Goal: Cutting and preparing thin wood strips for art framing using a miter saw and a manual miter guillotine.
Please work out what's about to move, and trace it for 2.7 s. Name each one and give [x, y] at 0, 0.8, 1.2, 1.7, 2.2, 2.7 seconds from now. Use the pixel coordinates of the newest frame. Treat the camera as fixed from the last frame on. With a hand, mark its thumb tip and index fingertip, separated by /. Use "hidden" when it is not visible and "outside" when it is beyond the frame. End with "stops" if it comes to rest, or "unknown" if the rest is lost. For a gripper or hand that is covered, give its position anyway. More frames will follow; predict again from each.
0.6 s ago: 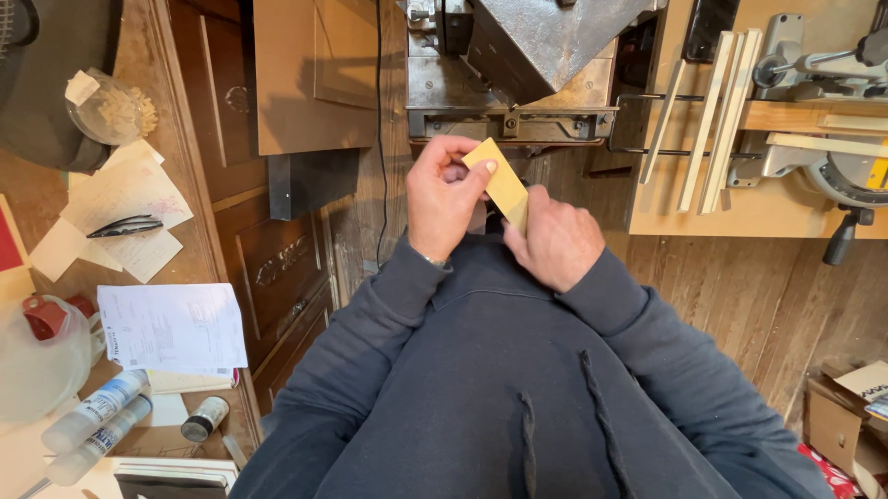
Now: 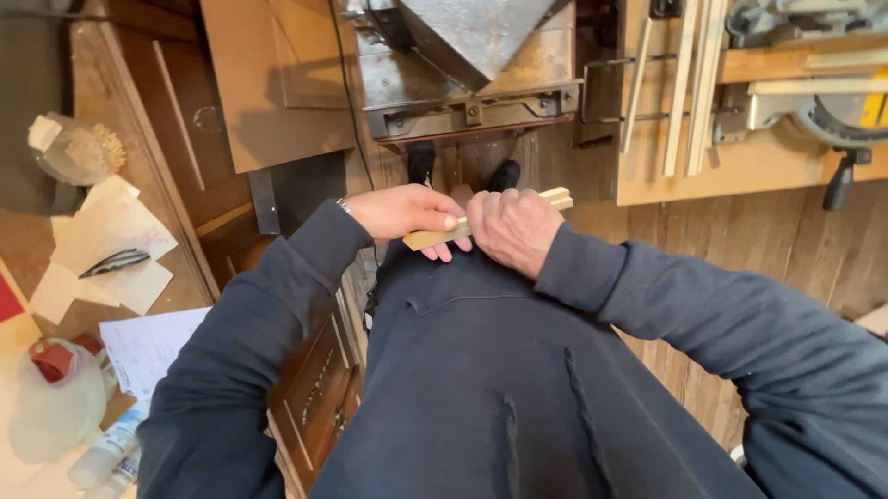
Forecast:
short pale wood frame strip: [487, 220] [431, 187] [407, 181] [355, 155] [338, 94] [361, 91]
left hand: [454, 216]/[466, 232] [392, 206]/[404, 177] [363, 197]/[376, 167] [322, 173]/[325, 141] [314, 119]/[312, 90] [326, 106]/[339, 88]
right hand: [485, 217]/[495, 211] [555, 224]/[551, 199] [477, 176]/[489, 168] [406, 168]/[387, 147] [362, 121]/[353, 72] [358, 119]/[376, 85]

